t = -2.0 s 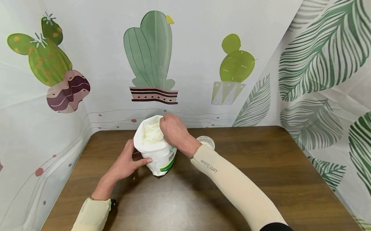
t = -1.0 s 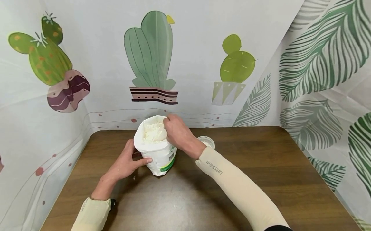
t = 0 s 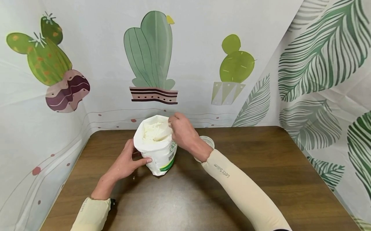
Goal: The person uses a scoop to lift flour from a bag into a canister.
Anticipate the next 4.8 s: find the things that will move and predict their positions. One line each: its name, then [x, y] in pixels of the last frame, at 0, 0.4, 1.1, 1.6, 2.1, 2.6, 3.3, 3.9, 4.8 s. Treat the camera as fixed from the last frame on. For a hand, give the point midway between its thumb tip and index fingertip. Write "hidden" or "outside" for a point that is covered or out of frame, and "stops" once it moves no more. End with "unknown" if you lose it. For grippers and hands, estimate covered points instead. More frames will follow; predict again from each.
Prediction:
translucent plastic scoop: [162, 132] [164, 131] [167, 129] [168, 128] [170, 127] [174, 128] [189, 129] [203, 129] [216, 134]
right hand: [171, 124] [173, 123] [179, 123] [180, 124] [183, 124] [188, 125] [204, 127] [218, 129] [232, 134]

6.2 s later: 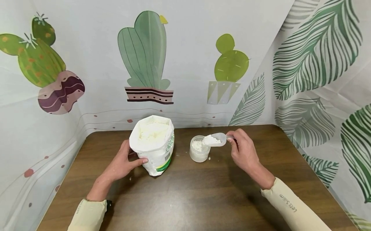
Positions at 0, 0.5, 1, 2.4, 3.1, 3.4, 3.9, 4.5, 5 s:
translucent plastic scoop: [216, 139] [215, 140] [214, 139] [209, 139] [210, 138] [211, 137] [211, 135] [213, 134] [212, 132]
right hand: [230, 137] [228, 136] [225, 134] [217, 132] [218, 131] [218, 131] [219, 129] [222, 127] [224, 126]

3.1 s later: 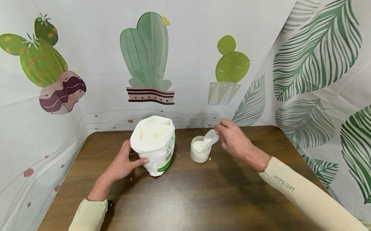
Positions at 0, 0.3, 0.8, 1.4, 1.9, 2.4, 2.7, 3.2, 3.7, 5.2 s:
translucent plastic scoop: [211, 138] [212, 137] [212, 136] [214, 134] [213, 132] [210, 132] [207, 131] [202, 130] [194, 130] [176, 124]
right hand: [218, 132] [219, 131] [220, 130] [223, 128] [225, 126] [223, 127] [219, 126] [215, 125] [207, 125] [187, 120]

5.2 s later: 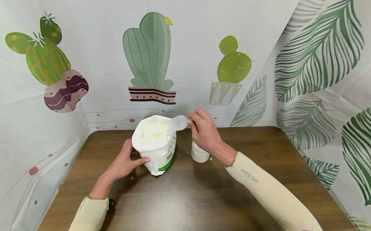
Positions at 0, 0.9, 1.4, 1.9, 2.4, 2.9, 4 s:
translucent plastic scoop: [177, 124] [169, 126] [166, 125] [165, 125] [163, 127] [162, 128] [160, 130]
right hand: [188, 119] [177, 119] [173, 119] [172, 119] [169, 120] [167, 120] [166, 123]

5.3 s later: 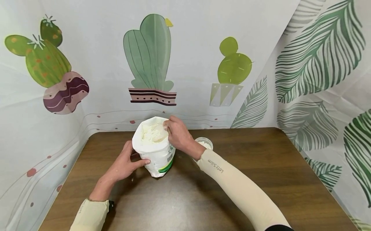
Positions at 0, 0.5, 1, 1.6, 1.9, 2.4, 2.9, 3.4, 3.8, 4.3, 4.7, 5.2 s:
translucent plastic scoop: [160, 132] [160, 133] [159, 133] [159, 134] [159, 134] [160, 132] [161, 131] [162, 129] [164, 129] [166, 128] [168, 128] [173, 128]
right hand: [165, 128] [165, 128] [165, 128] [166, 127] [167, 127] [169, 126] [172, 124] [174, 123] [175, 122] [177, 122] [180, 123] [186, 125]

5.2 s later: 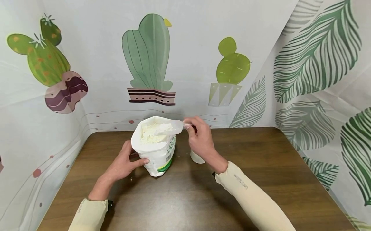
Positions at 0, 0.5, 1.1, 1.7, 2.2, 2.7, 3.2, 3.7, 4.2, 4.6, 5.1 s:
translucent plastic scoop: [172, 128] [178, 131] [194, 133] [206, 137] [212, 140] [216, 141] [216, 141] [213, 140] [213, 140] stops
right hand: [185, 124] [192, 127] [209, 131] [222, 136] [229, 139] [231, 139] [230, 139] [226, 138] [225, 137] [223, 136] [221, 137]

